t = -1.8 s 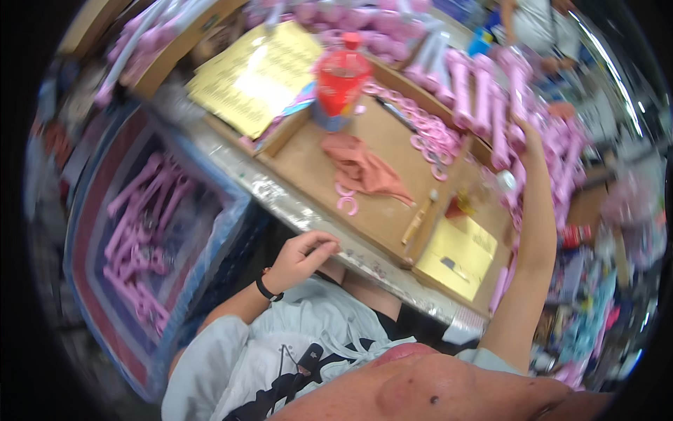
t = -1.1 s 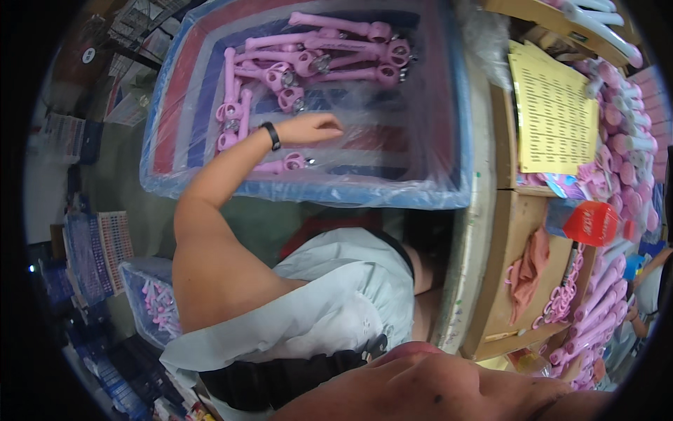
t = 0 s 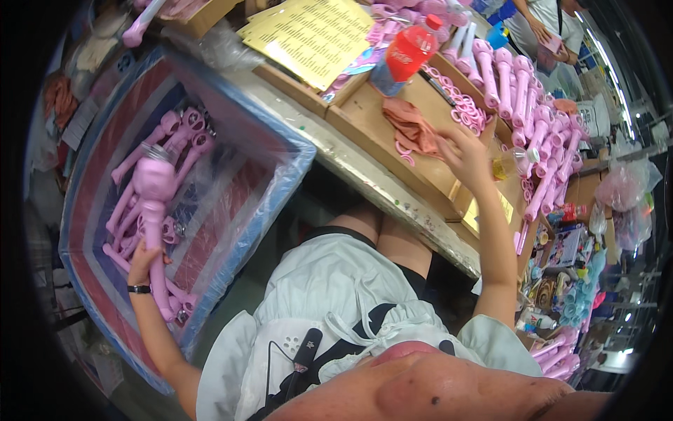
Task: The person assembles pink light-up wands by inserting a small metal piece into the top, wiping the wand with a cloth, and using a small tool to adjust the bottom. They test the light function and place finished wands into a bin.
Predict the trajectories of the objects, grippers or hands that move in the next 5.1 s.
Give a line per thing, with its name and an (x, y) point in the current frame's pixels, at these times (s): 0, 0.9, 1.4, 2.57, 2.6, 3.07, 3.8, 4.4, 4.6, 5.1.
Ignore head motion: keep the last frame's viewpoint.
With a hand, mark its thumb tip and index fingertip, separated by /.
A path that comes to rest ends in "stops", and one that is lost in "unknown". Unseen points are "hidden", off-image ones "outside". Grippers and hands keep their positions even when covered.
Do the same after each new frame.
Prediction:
pink light-up wand with silver crown: (155, 219) (417, 174) (429, 178) (480, 167) (478, 166) (364, 162) (365, 146) (396, 163) (381, 159) (379, 153)
orange cloth: (412, 127) (436, 161) (460, 173) (418, 196) (406, 203) (433, 215) (389, 250) (430, 221) (386, 246) (467, 208)
left hand: (158, 247)/(159, 234) (433, 195)/(435, 175) (433, 217)/(431, 173) (388, 202)/(392, 180) (389, 203)/(393, 180) (345, 158)/(399, 106) (346, 121)/(398, 126) (411, 154)/(416, 147) (361, 131)/(425, 137) (397, 158)/(396, 147)
right hand: (439, 143)/(439, 133) (451, 161)/(469, 152) (471, 168)/(454, 153) (431, 199)/(447, 173) (411, 205)/(435, 181) (389, 252)/(400, 229) (403, 244)/(390, 231) (449, 215)/(430, 202) (380, 246)/(373, 220) (479, 178)/(475, 175)

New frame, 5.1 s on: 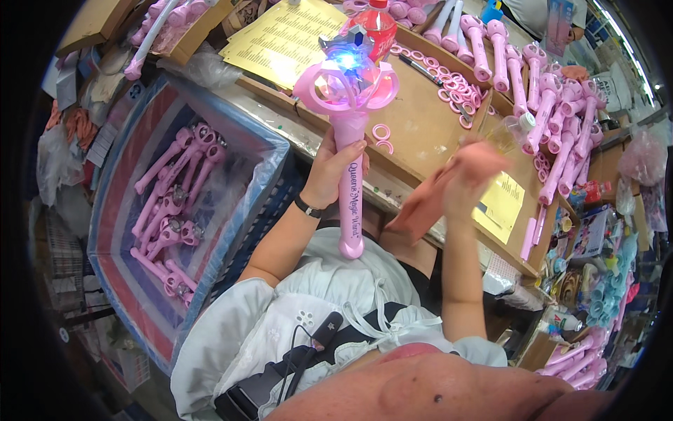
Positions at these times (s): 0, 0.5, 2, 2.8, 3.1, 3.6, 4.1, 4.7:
pink light-up wand with silver crown: (350, 142) (342, 137) (395, 170) (331, 139) (333, 147) (384, 164) (385, 169) (384, 175)
orange cloth: (442, 189) (412, 122) (412, 122) (401, 120) (424, 99) (453, 96) (448, 122) (454, 156)
left hand: (357, 142)/(359, 133) (348, 123)/(350, 117) (361, 128)/(342, 101) (303, 108)/(340, 111) (318, 110)/(342, 118) (387, 149)/(383, 139) (406, 170)/(388, 126) (375, 130)/(415, 159)
right hand: (456, 155)/(449, 151) (381, 198)/(392, 173) (380, 232)/(395, 213) (412, 109)/(422, 101) (438, 99)/(439, 92) (447, 103)/(452, 78) (438, 125)/(456, 105) (431, 159)/(443, 122)

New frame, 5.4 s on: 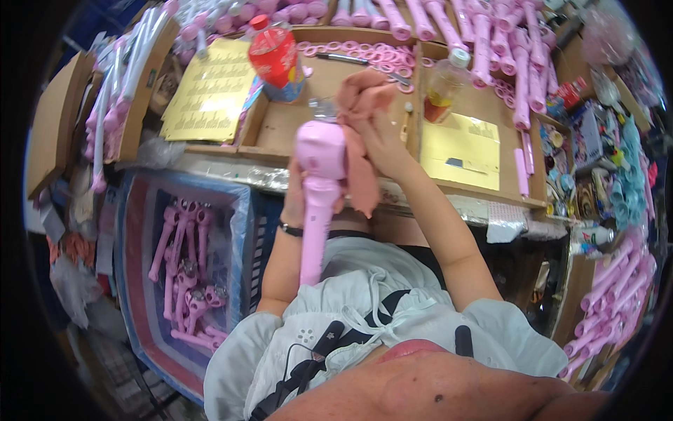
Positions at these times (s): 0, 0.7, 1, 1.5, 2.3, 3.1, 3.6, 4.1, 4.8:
pink light-up wand with silver crown: (319, 195) (292, 188) (305, 179) (305, 167) (312, 177) (308, 188) (309, 194) (316, 195) (317, 190)
orange cloth: (361, 132) (354, 115) stops
small thin metal tool: hidden hidden (439, 125) (356, 163) (355, 160) (345, 181) (349, 180) (358, 186) (352, 187)
left hand: (283, 155)/(338, 156) (253, 155)/(301, 147) (266, 140)/(314, 134) (264, 130)/(299, 117) (295, 148)/(309, 136) (284, 181)/(298, 149) (301, 193)/(293, 157) (326, 214)/(290, 161) (322, 195)/(300, 159)
right hand: (352, 118)/(349, 100) (422, 135)/(418, 139) (439, 130)/(433, 128) (358, 175)/(359, 162) (355, 170)/(350, 156) (352, 191)/(353, 182) (357, 181)/(358, 174) (357, 189)/(357, 200) (354, 195)/(361, 189)

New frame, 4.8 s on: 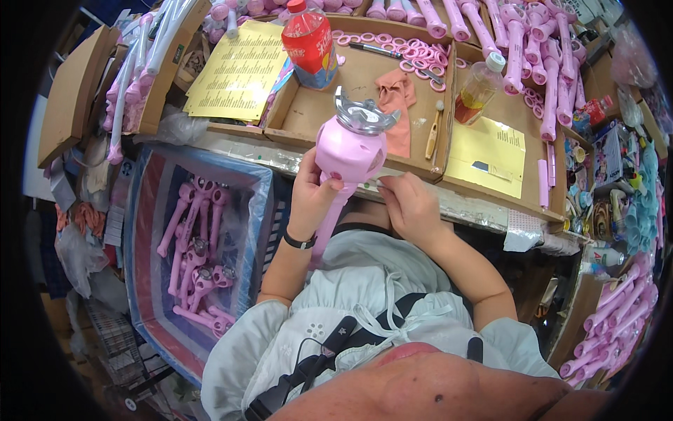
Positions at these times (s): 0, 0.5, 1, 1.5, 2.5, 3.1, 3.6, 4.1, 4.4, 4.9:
pink light-up wand with silver crown: (343, 179) (347, 181) (352, 183) (344, 177) (351, 170) (350, 168) (351, 173) (354, 178) stops
small thin metal tool: (379, 180) (378, 184) (384, 198) (385, 173) (385, 174) (388, 176) (387, 184) (393, 191) (400, 184) (402, 186)
left hand: (348, 184)/(328, 146) (352, 181)/(338, 148) (359, 193)/(341, 149) (324, 136)/(355, 145) (382, 171)/(333, 130) (383, 168)/(333, 122) (385, 177)/(336, 126) (387, 181)/(342, 128) (390, 180)/(341, 127) (395, 182)/(344, 128)
right hand: (380, 188)/(388, 183) (380, 188)/(382, 186) (388, 186)/(386, 194) (385, 176)/(388, 167) (382, 181)/(387, 175) (391, 181)/(390, 182) (390, 187)/(386, 193) (395, 184)/(389, 198) (397, 182)/(394, 184) (399, 188)/(400, 185)

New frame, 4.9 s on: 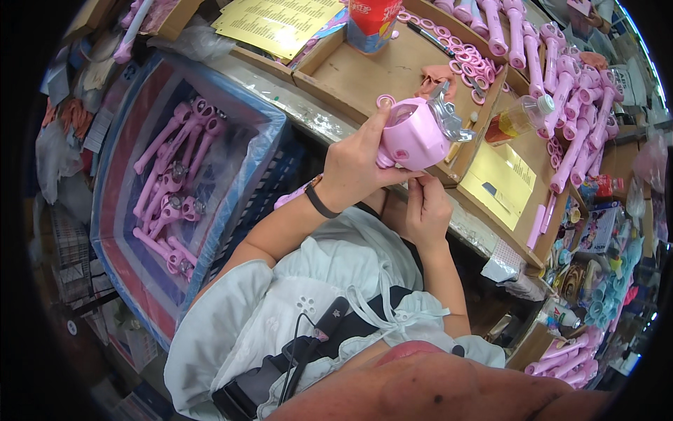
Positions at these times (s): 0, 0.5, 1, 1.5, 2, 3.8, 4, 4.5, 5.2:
pink light-up wand with silver crown: (381, 156) (365, 137) (385, 123) (376, 133) (384, 132) (358, 126) (360, 125) (364, 126) (371, 134)
small thin metal tool: (416, 179) (409, 178) (398, 204) (400, 214) (402, 215) (413, 154) (386, 119) (400, 143) (404, 156)
left hand: (414, 173)/(388, 102) (393, 141)/(370, 92) (398, 140)/(403, 117) (342, 109)/(393, 89) (390, 147)/(404, 118) (318, 91)/(370, 89) (325, 94)/(369, 81) (385, 139)/(353, 65) (392, 151)/(356, 75)
right hand: (414, 180)/(415, 177) (401, 188)/(408, 188) (365, 197)/(393, 196) (366, 211)/(394, 208) (369, 208)/(397, 206) (404, 166)/(410, 159) (393, 133)/(400, 124) (410, 150)/(399, 153) (402, 166)/(407, 155)

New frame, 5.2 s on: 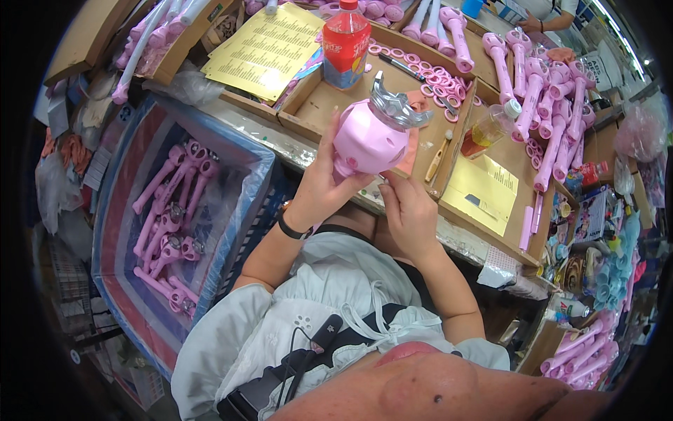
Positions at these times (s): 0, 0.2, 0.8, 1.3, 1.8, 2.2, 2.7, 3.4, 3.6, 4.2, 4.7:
pink light-up wand with silver crown: (350, 163) (356, 173) (352, 167) (345, 145) (342, 159) (359, 166) (376, 154) (332, 176) (336, 162) (565, 300) (381, 160)
small thin metal tool: (384, 180) (381, 191) (381, 184) (381, 226) (387, 231) (398, 220) (406, 222) (379, 235) (478, 184) hidden hidden
left hand: (371, 176)/(332, 111) (373, 185)/(339, 115) (370, 176)/(336, 114) (321, 127)/(355, 113) (318, 131)/(350, 113) (334, 117)/(326, 95) (313, 111)/(313, 96) (277, 142)/(350, 121) (282, 133)/(346, 115) (543, 307)/(559, 199) (388, 149)/(387, 118)
right hand: (383, 189)/(387, 178) (385, 184)/(376, 187) (382, 191)/(389, 189) (344, 230)/(375, 222) (352, 237)/(383, 231) (373, 241)/(386, 232) (377, 231)/(397, 222) (375, 239)/(382, 228) (467, 187)/(456, 194) (500, 180)/(512, 169) (498, 177)/(503, 161)

